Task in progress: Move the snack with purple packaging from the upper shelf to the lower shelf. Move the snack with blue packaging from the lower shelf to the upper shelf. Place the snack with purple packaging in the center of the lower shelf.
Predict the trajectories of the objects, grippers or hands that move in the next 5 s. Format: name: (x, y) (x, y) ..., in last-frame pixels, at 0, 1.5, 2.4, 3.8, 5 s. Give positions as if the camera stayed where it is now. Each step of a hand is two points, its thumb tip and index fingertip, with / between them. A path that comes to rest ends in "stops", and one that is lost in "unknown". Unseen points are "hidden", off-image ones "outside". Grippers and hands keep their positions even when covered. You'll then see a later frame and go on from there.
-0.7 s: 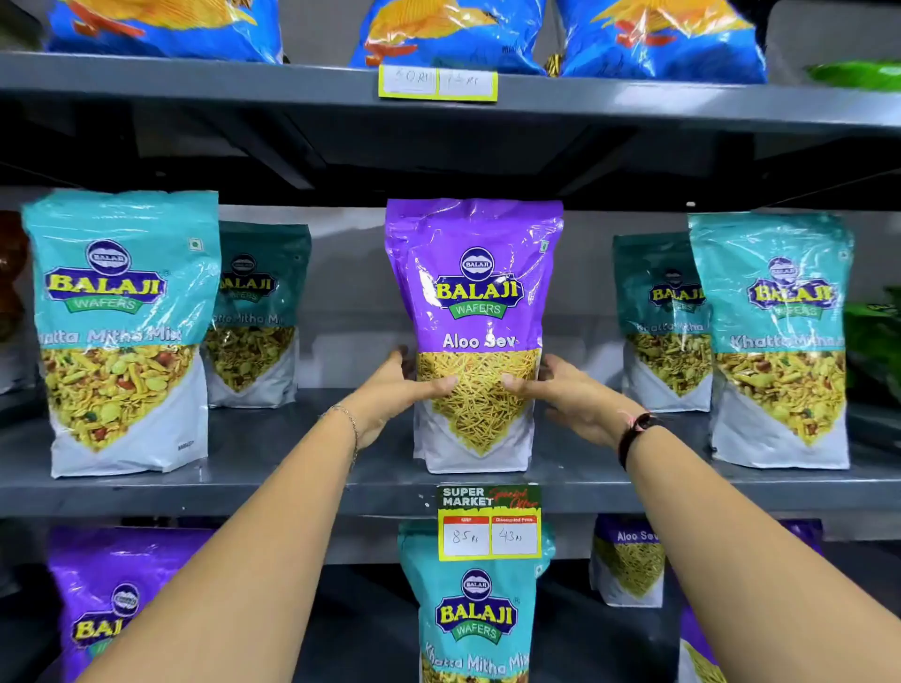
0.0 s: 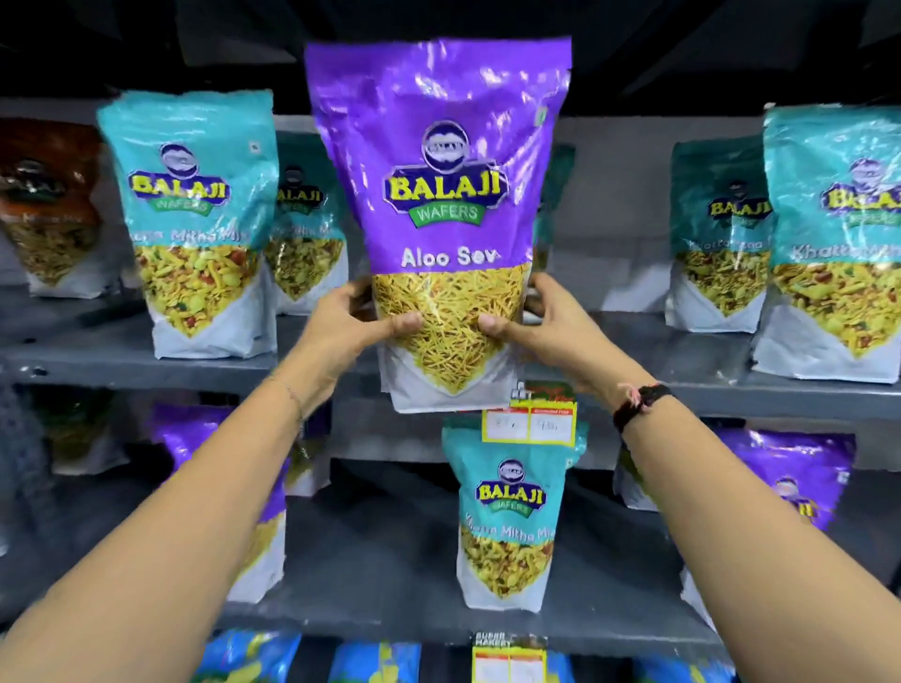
purple Balaji Aloo Sev snack bag: (443, 225) (374, 486) (386, 495) (386, 495) (375, 490)
teal-blue Balaji Khatta Mitha Mix snack bag: (510, 510) (510, 510) (513, 493) (546, 181) (519, 357)
left hand: (430, 325)/(407, 287) (360, 555)/(349, 515) (490, 569)/(471, 520) (511, 282)/(472, 248) (367, 577)/(344, 528)
right hand: (476, 316)/(496, 283) (388, 556)/(413, 519) (514, 571)/(532, 529) (557, 285)/(582, 250) (403, 579)/(433, 518)

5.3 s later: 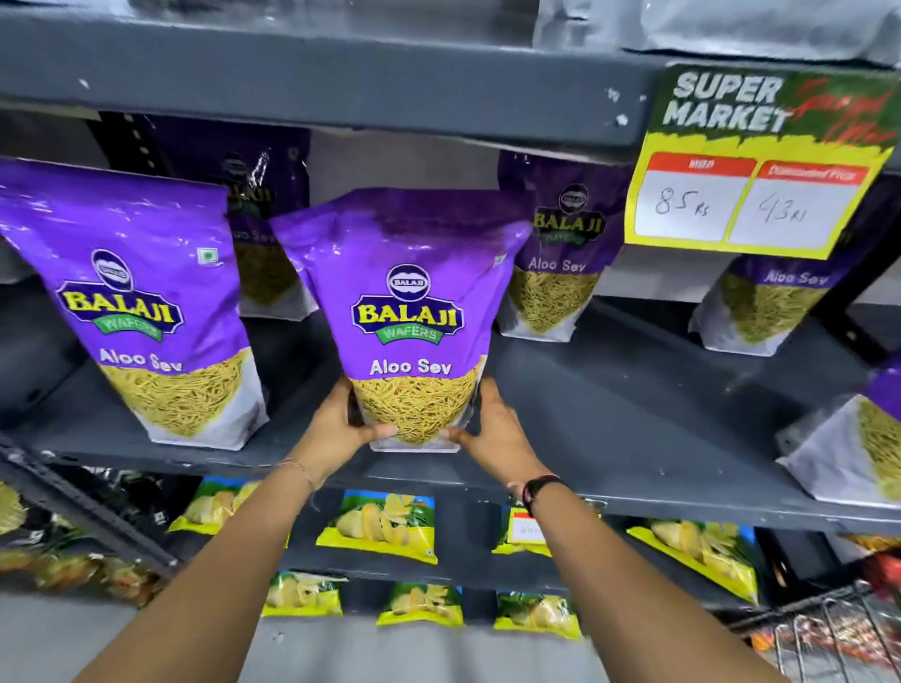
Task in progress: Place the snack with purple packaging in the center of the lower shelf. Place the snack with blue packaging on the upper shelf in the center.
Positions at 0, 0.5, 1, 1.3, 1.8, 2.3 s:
purple Balaji Aloo Sev snack bag: (408, 321) (567, 346) (580, 347) (583, 348) (638, 375) (638, 375)
left hand: (401, 433)/(378, 382) (514, 449)/(494, 392) (526, 452)/(509, 401) (529, 455)/(510, 401) (490, 375)/(461, 325) outside
right hand: (438, 428)/(464, 391) (569, 453)/(589, 404) (572, 465)/(593, 406) (574, 466)/(594, 409) (658, 388)/(692, 358) outside

